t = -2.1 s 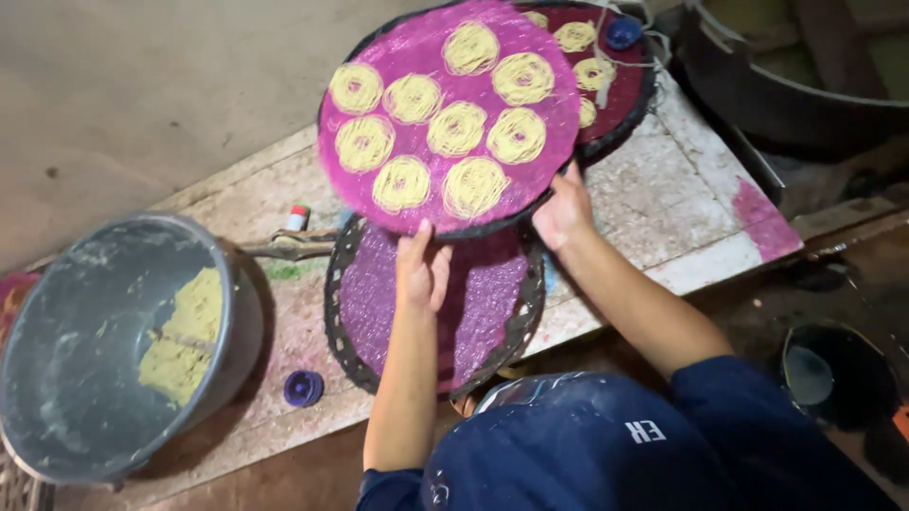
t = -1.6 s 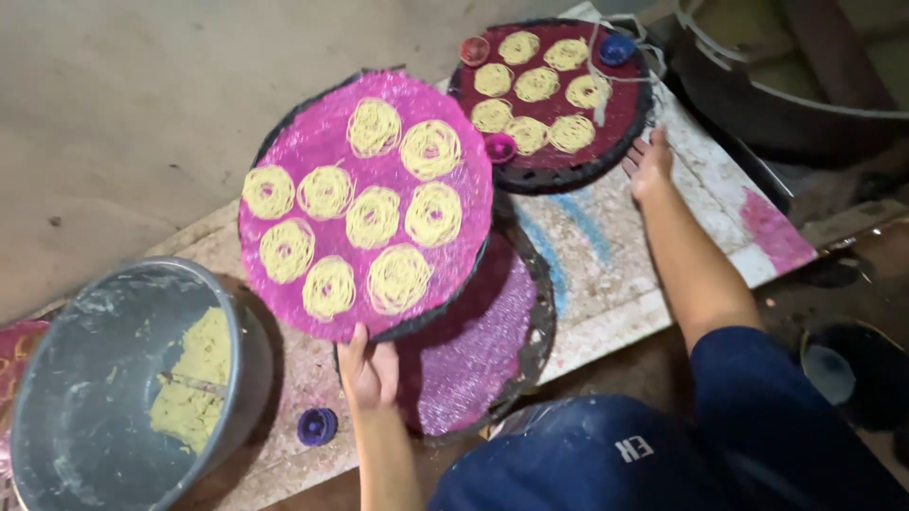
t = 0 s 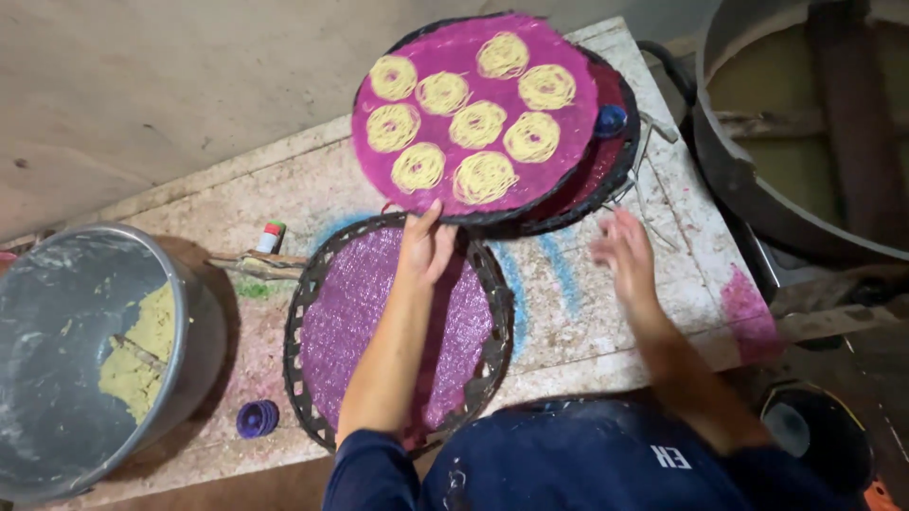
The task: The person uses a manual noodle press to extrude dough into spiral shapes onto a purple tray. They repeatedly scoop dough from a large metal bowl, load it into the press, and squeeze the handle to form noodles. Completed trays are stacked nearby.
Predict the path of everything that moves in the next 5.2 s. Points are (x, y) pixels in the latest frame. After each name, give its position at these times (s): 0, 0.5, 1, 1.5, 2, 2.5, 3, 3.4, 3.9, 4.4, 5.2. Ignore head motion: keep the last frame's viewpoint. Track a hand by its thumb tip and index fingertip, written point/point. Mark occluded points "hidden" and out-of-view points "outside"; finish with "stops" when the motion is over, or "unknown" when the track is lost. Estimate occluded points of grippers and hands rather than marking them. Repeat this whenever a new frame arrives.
magenta-lined round tray with noodle spirals: (474, 119) (513, 123) (511, 120) (492, 105) (492, 105) (492, 105) (492, 105) (492, 105) (492, 105) (492, 105) hidden
purple-lined black woven tray: (398, 335) (398, 335) (398, 335) (351, 339) (283, 355) (283, 355) (323, 371) (335, 289) stops
small dark purple cap: (257, 419) (257, 419) (257, 419) (257, 419) (234, 414) (191, 378) (44, 373) (44, 373) (44, 373) (44, 373) hidden
noodle press barrel with wooden handles and green nozzle: (264, 257) (264, 257) (264, 257) (264, 257) (264, 257) (262, 221) (294, 276) (253, 448) (188, 384) (181, 367) (114, 366)
noodle press plunger with wooden handles: (261, 268) (261, 268) (261, 268) (261, 268) (261, 268) (251, 211) (282, 252) (257, 485) (276, 452) (196, 283) (97, 294)
left hand: (437, 202)/(436, 181) (466, 193)/(467, 179) (434, 235)/(449, 225) (229, 414)/(212, 402) (212, 428)/(163, 420) (198, 387)/(151, 367) (180, 374)/(120, 345) outside/(136, 477) (16, 494)/(35, 451) (58, 427)/(68, 405) outside
right hand: (618, 229)/(621, 206) (585, 171)/(590, 154) (585, 182)/(598, 162) (501, 252)/(500, 231) (225, 307)/(213, 289) (207, 262)/(210, 233) (156, 361)/(173, 355) outside (77, 510)/(95, 483) outside outside

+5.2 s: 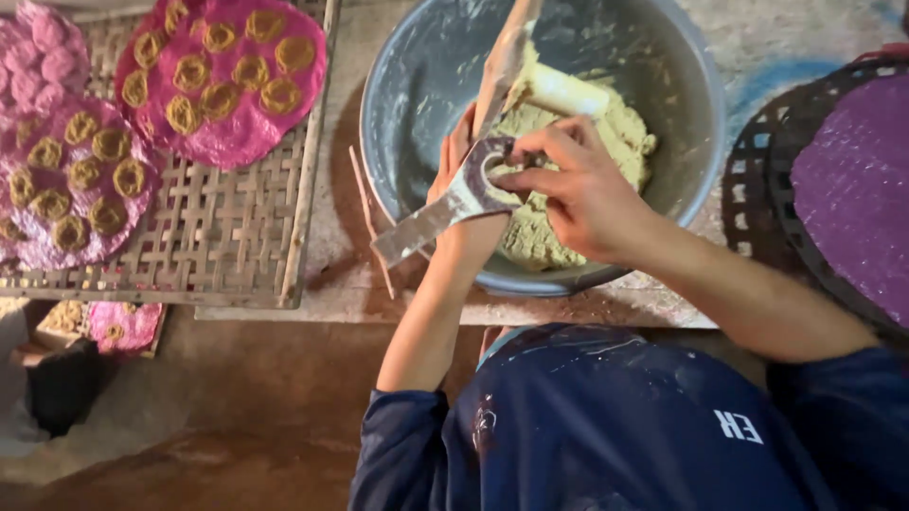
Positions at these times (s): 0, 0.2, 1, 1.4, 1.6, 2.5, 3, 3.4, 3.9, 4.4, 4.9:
noodle press barrel with wooden handles and green nozzle: (490, 176) (448, 173) (447, 178) (441, 164) (432, 160) (451, 152) (468, 129) (495, 155) (465, 160) (498, 170) (447, 112)
noodle press plunger with wooden handles: (523, 78) (459, 81) (450, 83) (442, 71) (435, 66) (472, 64) (465, 24) (527, 65) (521, 92) (563, 98) (471, 25)
dough-covered flat knife: (529, 180) (529, 180) (556, 202) (572, 215) (579, 220) (544, 113) (539, 148) (574, 150) (558, 143) (542, 171) (536, 177)
left hand: (517, 168)/(482, 117) (482, 163)/(431, 112) (476, 170)/(420, 128) (467, 160)/(421, 119) (458, 151)/(405, 106) (482, 161)/(454, 112) (474, 131)/(428, 75) (501, 140)/(458, 70) (506, 183)/(491, 133) (518, 185)/(505, 129) (465, 129)/(415, 36)
right hand: (557, 186)/(515, 178) (572, 159)/(546, 149) (519, 195)/(523, 192) (586, 240)/(573, 233) (625, 217)/(601, 207) (641, 170)/(599, 138) (569, 179)/(550, 138) (613, 159)/(614, 161) (663, 141)/(633, 119) (610, 167)/(577, 144) (566, 193)/(542, 136)

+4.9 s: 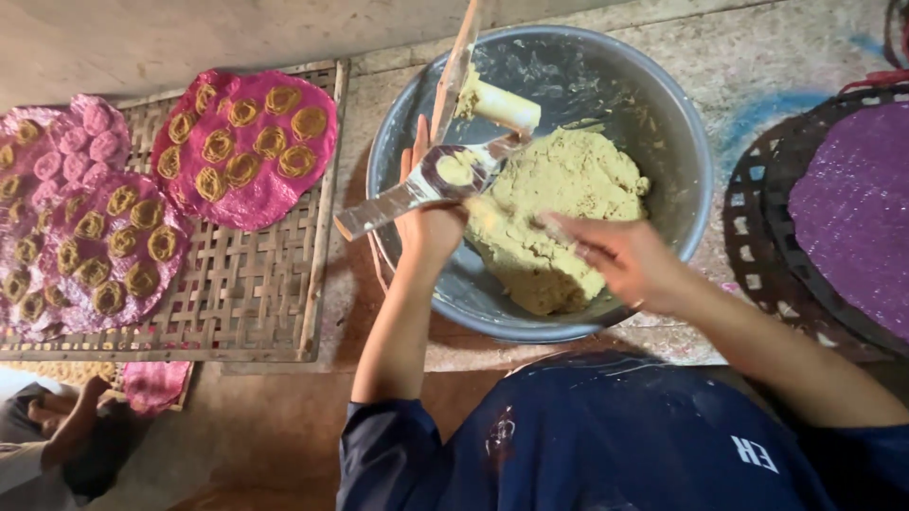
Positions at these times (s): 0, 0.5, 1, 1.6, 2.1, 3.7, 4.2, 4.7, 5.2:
purple-lined black woven tray: (845, 220) (845, 220) (845, 220) (845, 220) (845, 220) (845, 220) outside outside outside
noodle press barrel with wooden handles and green nozzle: (453, 170) (406, 156) (716, 250) (908, 260) outside outside (881, 221) (906, 222) (866, 192)
noodle press plunger with wooden handles: (469, 95) (420, 73) outside outside outside outside outside outside (891, 162)
left hand: (470, 187)/(418, 113) (446, 172)/(424, 132) (758, 282)/(765, 241) outside (808, 143)/(878, 116) (765, 108)/(824, 105) (788, 238)/(784, 203) (784, 112)/(855, 98) (736, 100)/(768, 110)
right hand: (568, 238)/(539, 190) (577, 258)/(550, 218) outside outside outside outside outside outside outside

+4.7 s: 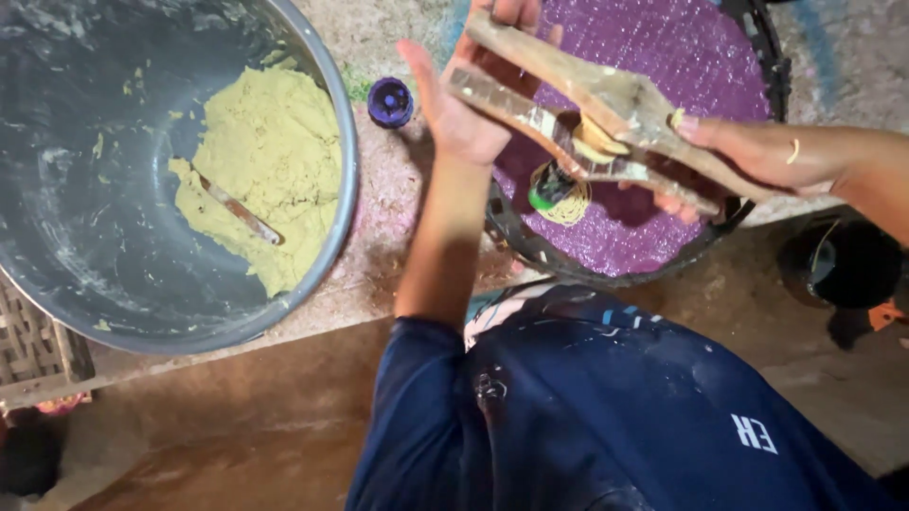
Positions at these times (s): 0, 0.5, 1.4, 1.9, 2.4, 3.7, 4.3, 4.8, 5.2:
purple-lined black woven tray: (632, 131) (632, 131) (632, 131) (632, 131) (633, 111) (636, 134) (636, 134) (625, 147) (617, 136)
noodle press barrel with wooden handles and green nozzle: (585, 153) (565, 111) (570, 95) (559, 82) (607, 52) outside outside (578, 12) outside
noodle press plunger with wooden handles: (622, 108) (582, 68) (589, 47) (571, 40) (641, 4) outside outside outside outside
left hand: (414, 46)/(491, 9) (406, 12)/(441, 22) outside (436, 11)/(497, 1) (510, 109)/(516, 64) outside outside (518, 10)/outside (524, 82)/(528, 3)
right hand: (681, 115)/(662, 186) (636, 74)/(658, 126) (646, 51)/(673, 108) (634, 54)/(648, 81) (703, 26)/(698, 86) outside outside outside outside

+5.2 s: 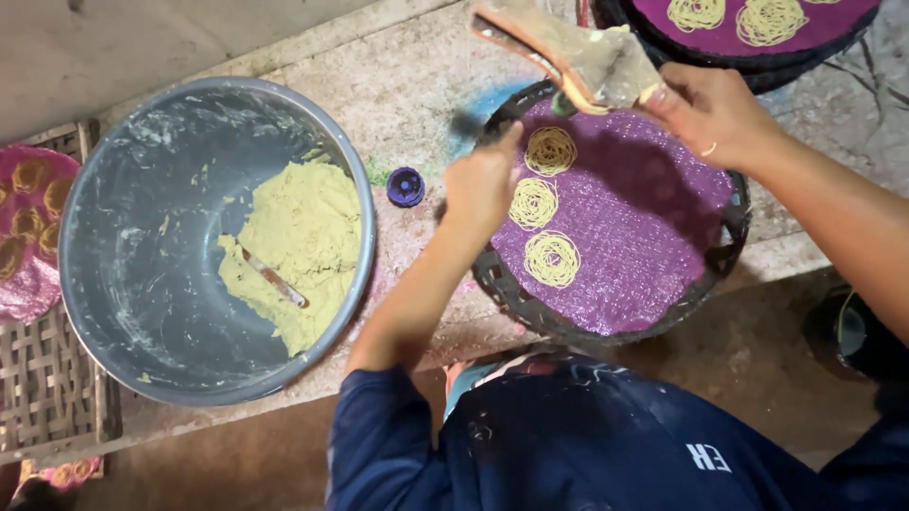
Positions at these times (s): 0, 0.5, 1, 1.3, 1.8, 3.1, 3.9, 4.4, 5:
purple-lined black woven tray: (608, 210) (612, 164) stops
noodle press barrel with wooden handles and green nozzle: (574, 97) (377, 346) (162, 320) (227, 324) (189, 327) (113, 312) (124, 303) (153, 314) (167, 290)
noodle press plunger with wooden handles: (599, 65) (413, 376) (348, 348) (214, 251) (200, 234) (68, 237) (79, 230) (136, 234) (153, 218)
dough-covered flat knife: (273, 277) (273, 277) (273, 277) (281, 261) (295, 238) (288, 295) (332, 313) (264, 275) (177, 252)
left hand: (521, 168)/(518, 112) (430, 330)/(439, 297) (220, 344)/(240, 314) (238, 339)/(264, 331) (219, 333)/(232, 328) (149, 298)/(130, 282) (162, 296)/(122, 273) (191, 305)/(119, 263) (208, 283)/(185, 255)
right hand: (640, 95)/(647, 101) (468, 339)/(450, 270) (382, 310)/(380, 286) (253, 192)/(214, 193) (355, 233)/(354, 222) (345, 262)/(330, 268) (377, 305)/(355, 302) (339, 253)/(312, 241) (254, 240)/(239, 224)

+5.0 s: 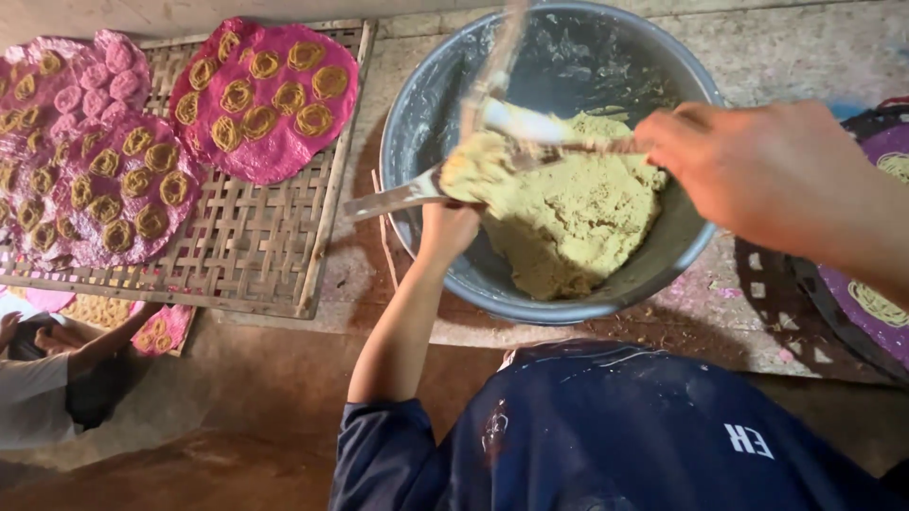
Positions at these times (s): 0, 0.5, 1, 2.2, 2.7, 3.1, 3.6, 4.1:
noodle press barrel with wooden handles and green nozzle: (457, 182) (461, 158) (466, 152) (499, 199) (454, 146) (469, 160) (799, 276) outside
noodle press plunger with wooden handles: (490, 111) (476, 79) (479, 69) (553, 135) (458, 63) (509, 70) outside outside
dough-covered flat knife: (582, 145) (540, 172) (566, 165) (590, 191) (509, 183) (527, 246) stops
left hand: (497, 191)/(491, 157) (484, 157)/(448, 106) (488, 159)/(425, 87) (523, 205)/(509, 144) (463, 150)/(416, 94) (501, 186)/(502, 150) (843, 333)/(837, 287) outside
right hand: (654, 164)/(630, 144) (597, 220)/(578, 182) (586, 202)/(570, 170) (569, 207)/(562, 190) (547, 215)/(532, 178) (613, 197)/(590, 146) outside outside

